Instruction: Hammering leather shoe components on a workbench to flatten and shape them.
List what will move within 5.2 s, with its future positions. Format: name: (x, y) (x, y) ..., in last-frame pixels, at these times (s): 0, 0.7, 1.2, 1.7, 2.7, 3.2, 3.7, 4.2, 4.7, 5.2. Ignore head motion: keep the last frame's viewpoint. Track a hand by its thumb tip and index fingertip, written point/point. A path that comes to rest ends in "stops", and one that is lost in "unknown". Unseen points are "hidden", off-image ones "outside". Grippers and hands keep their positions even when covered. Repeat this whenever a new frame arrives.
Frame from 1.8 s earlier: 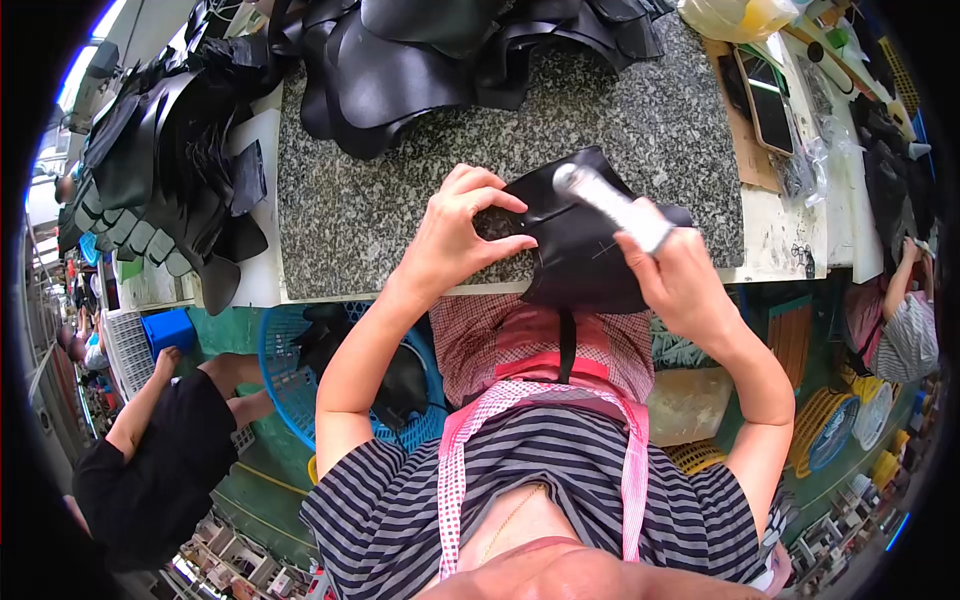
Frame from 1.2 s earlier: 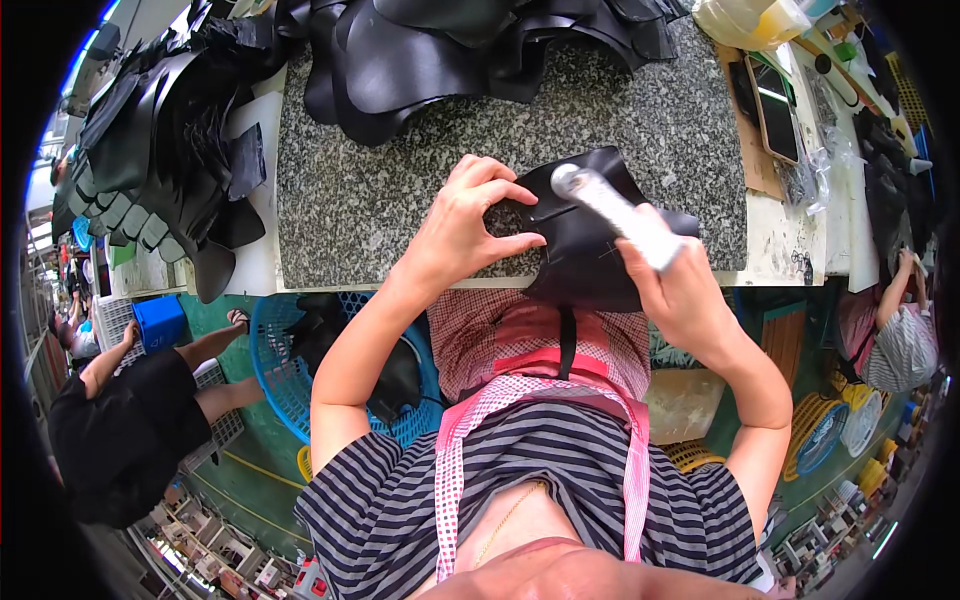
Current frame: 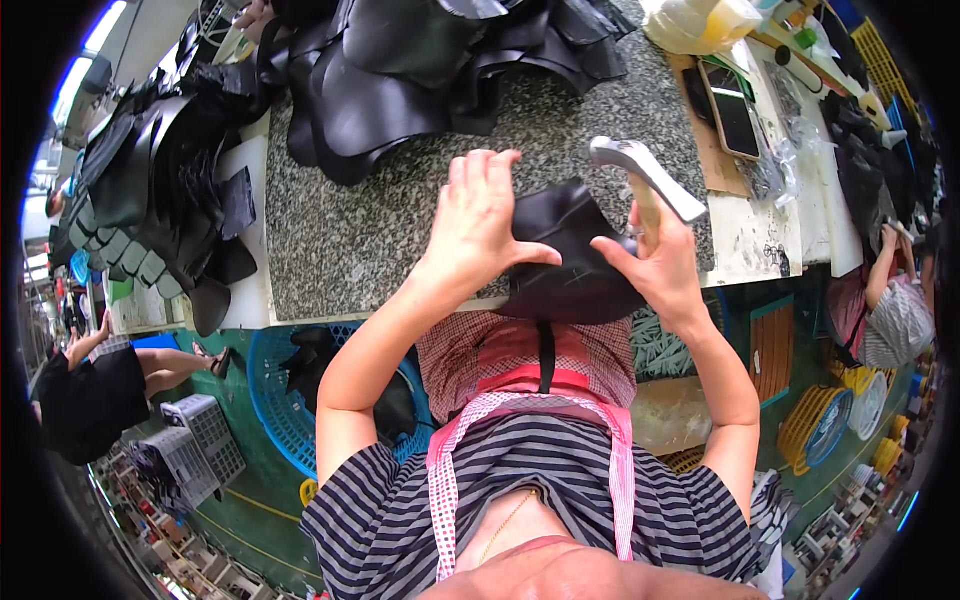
metal hammer with wooden handle: (645, 183) (565, 184) (460, 196) (408, 247) (620, 219) (590, 17) (540, 14) (633, 229) (609, 263) (629, 217)
black leather shoe upper: (570, 255) (499, 263) (428, 316) (392, 367) hidden hidden hidden hidden hidden hidden
black leather shoe upper: hidden (401, 33) (401, 33) (401, 33) (401, 33) (436, 46) (408, 15) (536, 267) (537, 282) (541, 273)
left hand: (545, 250)/(510, 151) (471, 210)/(496, 223) (394, 310)/(414, 292) (344, 358)/(374, 348) outside (429, 16)/outside outside (533, 223)/(518, 203) (536, 237)/(530, 221) (537, 238)/(525, 219)
right hand: (594, 248)/(624, 174) (538, 279)/(564, 227) (461, 291)/(483, 242) (435, 336)/(431, 282) (595, 261)/(616, 260) (578, 36)/(569, 55) (534, 21)/(543, 49) (641, 253)/(625, 249) (618, 289)/(622, 281) (634, 247)/(633, 237)

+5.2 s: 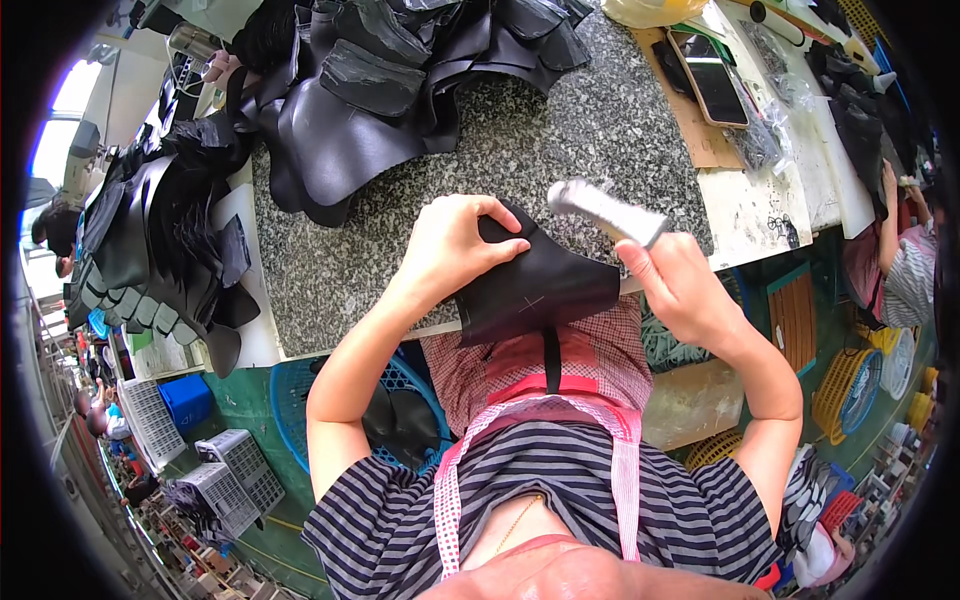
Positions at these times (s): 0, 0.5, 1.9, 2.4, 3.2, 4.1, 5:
metal hammer with wooden handle: (610, 214) (572, 238) (573, 239) (568, 215) (579, 233) (574, 242) (573, 254)
black leather shoe upper: (533, 282) (528, 288) (524, 280) (529, 275) (559, 272) (554, 274) (552, 276)
left hand: (521, 248)/(508, 229) (509, 262)/(496, 240) (488, 282)/(473, 267) (494, 280)/(480, 266) (518, 270)/(504, 245) (502, 277)/(505, 261) (513, 272)/(503, 250)
right hand: (618, 246)/(618, 235) (586, 267)/(597, 257) (574, 268)/(579, 251) (582, 252)/(589, 229) (586, 262)/(594, 245) (580, 274)/(591, 256) (584, 281)/(586, 257)

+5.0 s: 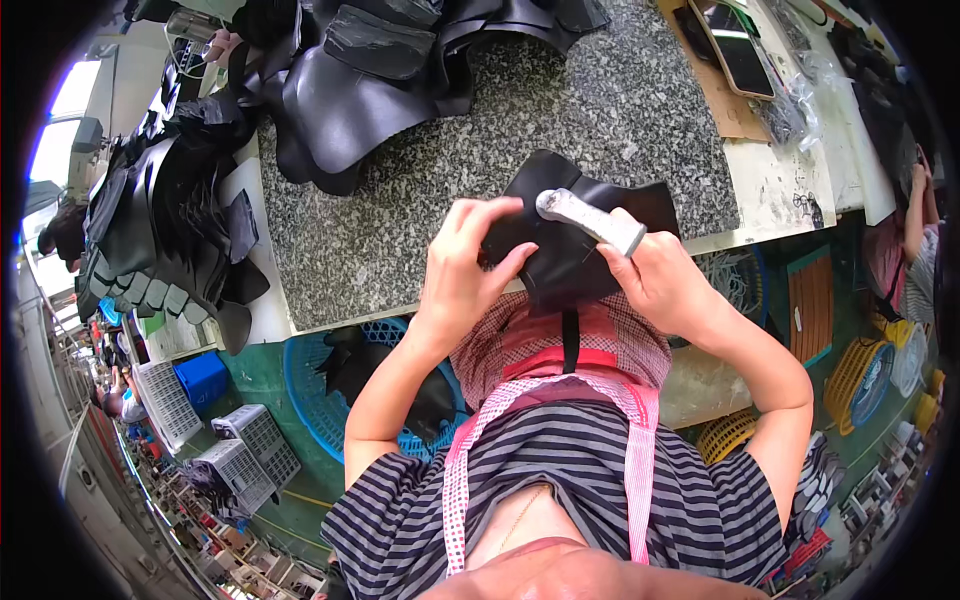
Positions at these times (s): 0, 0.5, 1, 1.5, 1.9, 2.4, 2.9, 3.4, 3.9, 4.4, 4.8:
metal hammer with wooden handle: (594, 220) (596, 219) (577, 241) (600, 229) (609, 192) (606, 194) (605, 189) (625, 207) (608, 199) (604, 209) (636, 179)
black leather shoe upper: (571, 243) (573, 246) (573, 227) (573, 237) (604, 222) (600, 225) (602, 221) (600, 222) (600, 225) (599, 225) (607, 216)
left hand: (531, 239)/(521, 215) (521, 249)/(513, 223) (527, 249)/(515, 220) (533, 244)/(519, 215) (549, 220)/(540, 198) (539, 225)/(541, 202) (540, 223)/(528, 194) (544, 224)/(529, 193) (531, 232)/(536, 212) (534, 227)/(531, 191) (541, 260)/(558, 231)
right hand: (606, 249)/(607, 224) (606, 249)/(606, 222) (596, 260)/(610, 243) (611, 247)/(621, 233) (616, 225)/(619, 215) (613, 225)/(622, 214) (619, 221)/(627, 209) (623, 237)/(636, 223) (615, 231)/(618, 222) (614, 237)/(619, 220) (629, 221)/(626, 210)

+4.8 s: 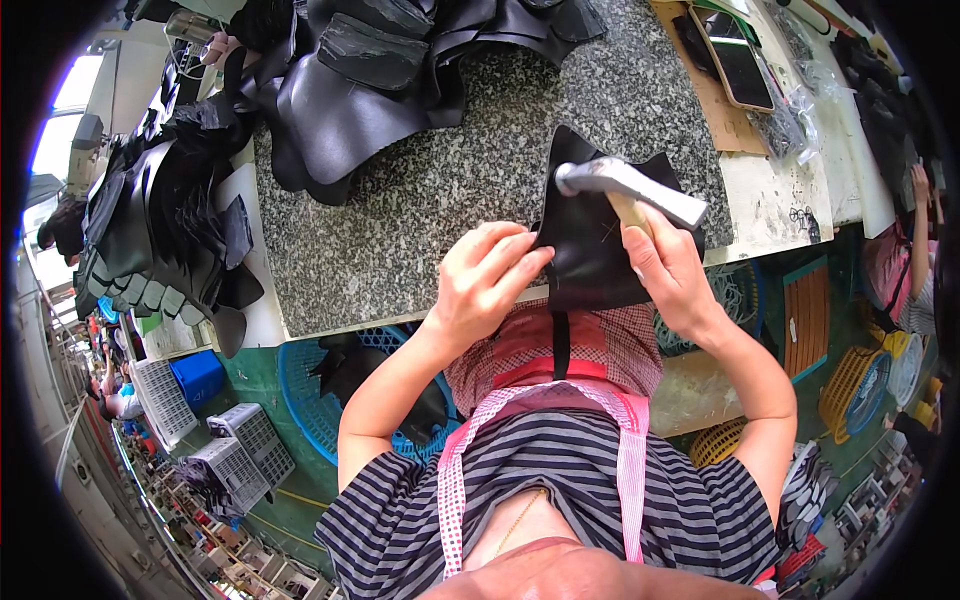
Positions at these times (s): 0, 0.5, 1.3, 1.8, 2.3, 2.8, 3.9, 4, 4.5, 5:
metal hammer with wooden handle: (627, 192) (619, 170) (608, 242) (614, 236) (619, 215) (608, 210) (615, 213) (580, 237) (597, 235) (574, 239)
left hand: (531, 273)/(547, 245) (535, 270)/(533, 260) (522, 245)/(532, 225) (528, 236)/(527, 212) (530, 235)/(521, 208) (529, 237)/(516, 199) (530, 248)/(523, 207) (530, 246)/(523, 204) (531, 244)/(522, 196) (531, 248)/(519, 188)
right hand: (618, 235)/(617, 223) (580, 234)/(599, 215) (618, 269)/(619, 255) (620, 261)/(621, 253) (621, 247)/(626, 229) (618, 242)/(628, 227) (614, 243)/(626, 234) (600, 260)/(611, 247) (603, 256)/(617, 242) (584, 261)/(596, 244)

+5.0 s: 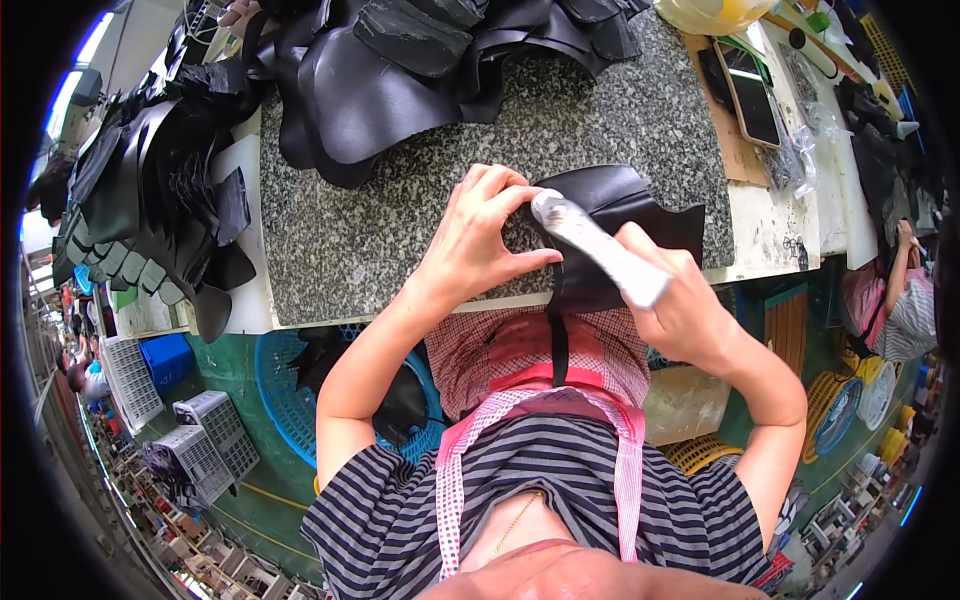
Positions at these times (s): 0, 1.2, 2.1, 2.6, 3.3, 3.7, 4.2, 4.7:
metal hammer with wooden handle: (600, 247) (569, 152) (558, 179) (624, 182) (680, 145) (621, 234) (619, 246) (643, 196)
black leather shoe upper: (612, 228) (483, 241) (341, 384) hidden hidden hidden hidden hidden
black leather shoe upper: (365, 102) (365, 102) (365, 102) (358, 87) (555, 298) (553, 276) (544, 268) (550, 266)
left hand: (547, 252)/(544, 192) (446, 204)/(485, 199) (291, 412)/(277, 415) (444, 83)/(434, 25) (532, 231)/(508, 213) (549, 223)/(541, 177) (535, 221)/(523, 203) (537, 224)/(521, 203)
right hand: (609, 269)/(620, 255) (541, 207)/(558, 211) (528, 228)/(543, 227) (597, 214)/(604, 226) (697, 172)/(648, 191) (630, 264)/(617, 250) (627, 270)/(625, 257) (639, 226)/(640, 229)

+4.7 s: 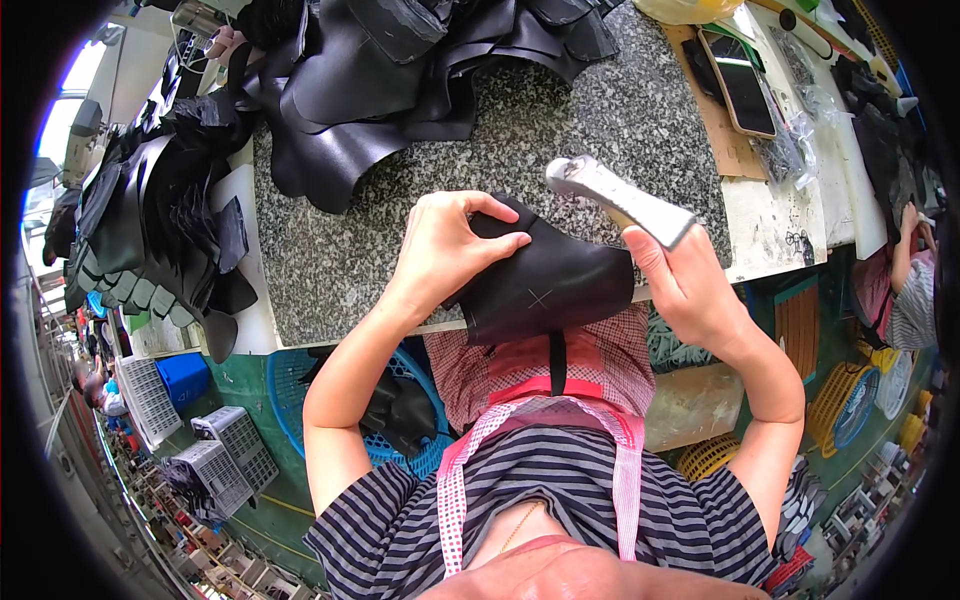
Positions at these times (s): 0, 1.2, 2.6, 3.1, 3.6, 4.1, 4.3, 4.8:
metal hammer with wooden handle: (624, 202) (556, 250) (566, 239) (549, 268) (618, 242) (629, 235) (600, 251) (596, 269)
black leather shoe upper: (540, 279) (529, 285) (523, 280) (528, 280) (588, 271) (585, 268) (581, 271) (585, 263)
left hand: (521, 238)/(505, 217) (508, 265)/(491, 247) (483, 281)/(475, 263) (493, 287)/(483, 267) (538, 282)/(540, 269) (538, 272)/(528, 258) (536, 272)/(526, 258) (533, 278)/(525, 263)
right hand: (620, 235)/(624, 237) (578, 271)/(597, 262) (573, 269)/(589, 264) (570, 292)/(587, 283) (622, 264)/(625, 252) (634, 264)/(641, 260) (616, 282)/(633, 275) (608, 291)/(617, 285)

